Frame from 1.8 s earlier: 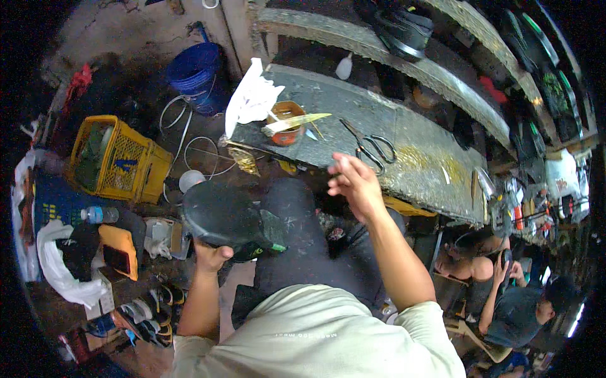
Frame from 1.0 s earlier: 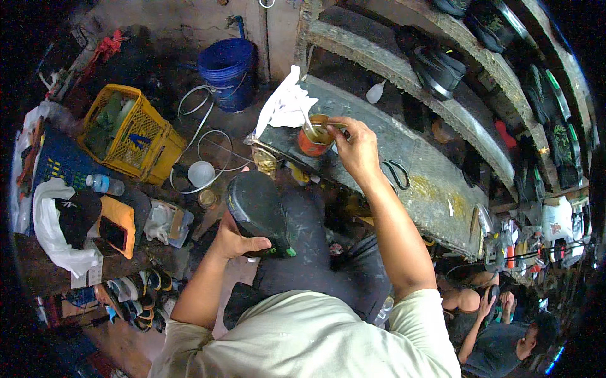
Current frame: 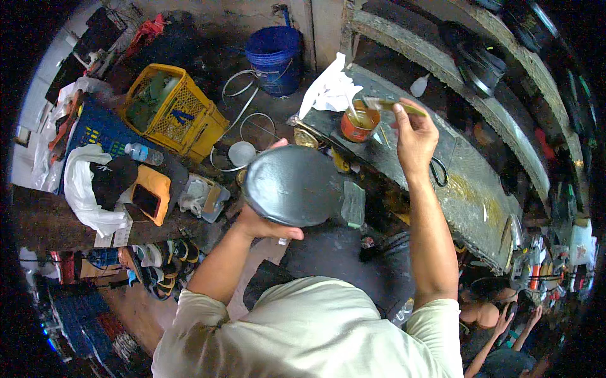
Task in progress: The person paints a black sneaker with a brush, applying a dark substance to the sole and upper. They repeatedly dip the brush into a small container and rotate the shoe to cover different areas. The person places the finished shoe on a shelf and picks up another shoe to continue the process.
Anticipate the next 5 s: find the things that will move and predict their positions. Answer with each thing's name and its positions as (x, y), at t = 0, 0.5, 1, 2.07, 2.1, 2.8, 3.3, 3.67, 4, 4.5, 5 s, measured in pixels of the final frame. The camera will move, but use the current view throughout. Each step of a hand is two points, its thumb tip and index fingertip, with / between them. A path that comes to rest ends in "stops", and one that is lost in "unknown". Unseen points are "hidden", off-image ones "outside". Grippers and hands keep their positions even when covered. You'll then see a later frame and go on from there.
black sneaker with green accents: (301, 189) (328, 208) (347, 216) (349, 227) (349, 228) (345, 226) (345, 224) (345, 224) (344, 225) (342, 224) (349, 200)
flat paintbrush with yellowish handle: (394, 107) (422, 155) (437, 194) (449, 207) (452, 199) (453, 191) (434, 217) (431, 211) (424, 213) (418, 220) (441, 170)
left hand: (300, 238)/(278, 143) (289, 213)/(324, 153) (324, 215)/(366, 166) (353, 163)/(374, 182) (353, 165)/(375, 181) (355, 154)/(374, 167) (350, 145)/(377, 158) (363, 137)/(389, 155) (361, 132)/(394, 156) (355, 131)/(389, 150) (329, 150)/(364, 151)
right hand: (392, 109)/(396, 103) (441, 158)/(440, 144) (441, 200)/(454, 185) (451, 213)/(465, 202) (453, 207)/(468, 196) (454, 204)/(465, 191) (433, 224)/(446, 215) (431, 215)/(443, 208) (421, 219)/(431, 210) (420, 219)/(425, 212) (446, 177)/(455, 166)

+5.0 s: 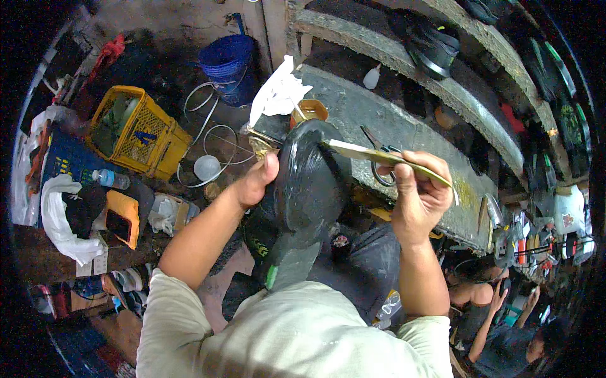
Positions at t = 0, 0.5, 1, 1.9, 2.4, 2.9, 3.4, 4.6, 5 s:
black sneaker with green accents: (298, 203) (249, 204) (243, 203) (252, 217) (321, 203) (339, 205) (346, 208) (351, 215) (349, 222)
flat paintbrush with yellowish handle: (388, 159) (322, 108) (339, 104) (364, 103) (397, 249) (403, 267) (424, 252) (416, 260) (414, 265)
left hand: (267, 155)/(312, 151) (247, 233)/(223, 170) (245, 239)/(219, 177) (264, 261)/(229, 184) (299, 200)/(301, 159) (319, 225)/(317, 180) (327, 235)/(328, 194) (340, 237)/(350, 193) (342, 240)/(351, 185)
right hand: (396, 166)/(404, 153) (326, 111)/(330, 104) (336, 109)/(339, 102) (370, 105)/(371, 101) (404, 260)/(424, 244) (405, 274)/(426, 262) (424, 260)/(445, 251) (409, 276)/(428, 265) (407, 281)/(427, 269)

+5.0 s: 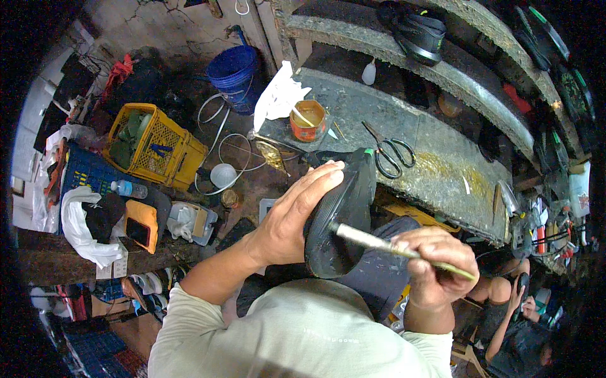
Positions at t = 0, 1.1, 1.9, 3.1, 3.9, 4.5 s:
black sneaker with green accents: (341, 212) (342, 238) (325, 225) (325, 223) (329, 227) (331, 228)
flat paintbrush with yellowish handle: (401, 250) (398, 245) (419, 274) (405, 265) (417, 263) (434, 278)
left hand: (338, 231)/(337, 174) (342, 289)/(351, 189) (335, 266)/(327, 180) (334, 259)/(316, 179) (333, 271)/(326, 181) (322, 262)/(338, 178)
right hand: (397, 269)/(415, 255) (397, 250)/(405, 234) (414, 299)/(430, 275) (398, 280)/(410, 257) (401, 278)/(421, 255) (431, 294)/(441, 277)

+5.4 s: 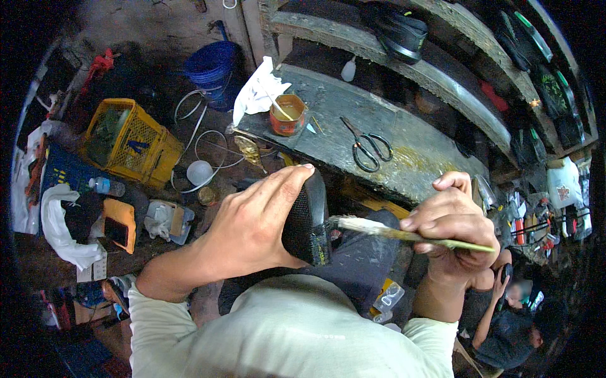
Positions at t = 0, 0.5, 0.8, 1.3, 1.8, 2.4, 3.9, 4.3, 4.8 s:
black sneaker with green accents: (307, 217) (296, 218) (256, 208) (236, 210) (241, 212) (276, 170) (279, 162) (300, 176) (301, 180)
flat paintbrush with yellowish handle: (409, 236) (387, 236) (356, 120) (306, 98) (312, 104) (352, 202) (417, 151) (394, 93) (392, 138)
left hand: (302, 252)/(311, 166) (301, 252)/(297, 167) (269, 254)/(238, 173) (227, 248)/(206, 188) (244, 257)/(213, 188) (220, 207)/(240, 173) (209, 174)/(251, 127) (239, 105)/(298, 103) unknown
right hand: (405, 266)/(423, 238) (384, 247)/(387, 236) (354, 124)/(357, 115) (305, 102)/(310, 96) (318, 94)/(322, 92) (363, 208)/(372, 188) (439, 154)/(438, 133) (404, 89)/(397, 80) (393, 135)/(392, 124)

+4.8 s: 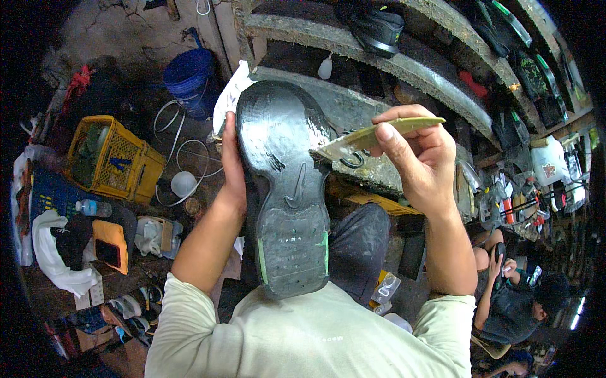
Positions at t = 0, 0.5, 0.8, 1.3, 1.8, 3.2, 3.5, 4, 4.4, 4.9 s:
black sneaker with green accents: (288, 184) (289, 187) (289, 187) (291, 191) (289, 210) (328, 215) (332, 193) (312, 176) stops
flat paintbrush with yellowish handle: (377, 135) (377, 159) (373, 181) (378, 188) (379, 173) (410, 130) (479, 156) (387, 197) (385, 196) (398, 198)
right hand: (378, 132)/(376, 121) (376, 154)/(375, 144) (370, 172)/(369, 159) (381, 182)/(379, 167) (387, 174)/(381, 160) (425, 135)/(411, 127) (489, 169)/(489, 157) (384, 201)/(405, 192) (378, 198)/(396, 188) (392, 201)/(409, 190)

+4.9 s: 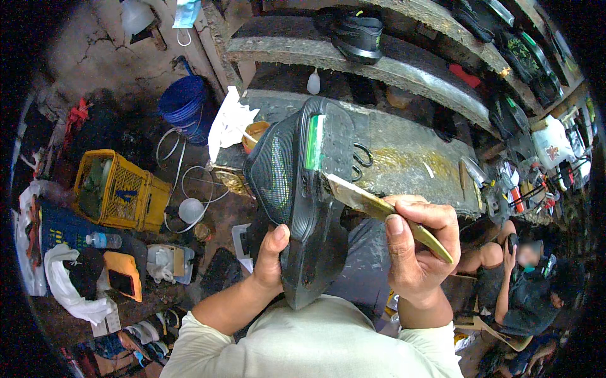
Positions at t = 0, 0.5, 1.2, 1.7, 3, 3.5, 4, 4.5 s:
black sneaker with green accents: (303, 198) (306, 200) (309, 202) (308, 202) (306, 200) (307, 199) (305, 199) (241, 196)
flat paintbrush with yellowish handle: (388, 215) (388, 211) (388, 217) (384, 224) (379, 257) (381, 265) (362, 281) (409, 185)
left hand: (280, 223)/(331, 210) (283, 224)/(333, 212) (284, 222)/(333, 212) (285, 217)/(333, 211) (274, 210)/(335, 215) (274, 210)/(333, 209) (246, 204)/(319, 200) (184, 217)/(266, 173)
right hand: (383, 219)/(398, 207) (384, 217)/(397, 201) (384, 222)/(398, 208) (380, 229)/(392, 217) (372, 261)/(386, 248) (374, 267)/(387, 256) (364, 287)/(371, 276) (420, 195)/(427, 177)

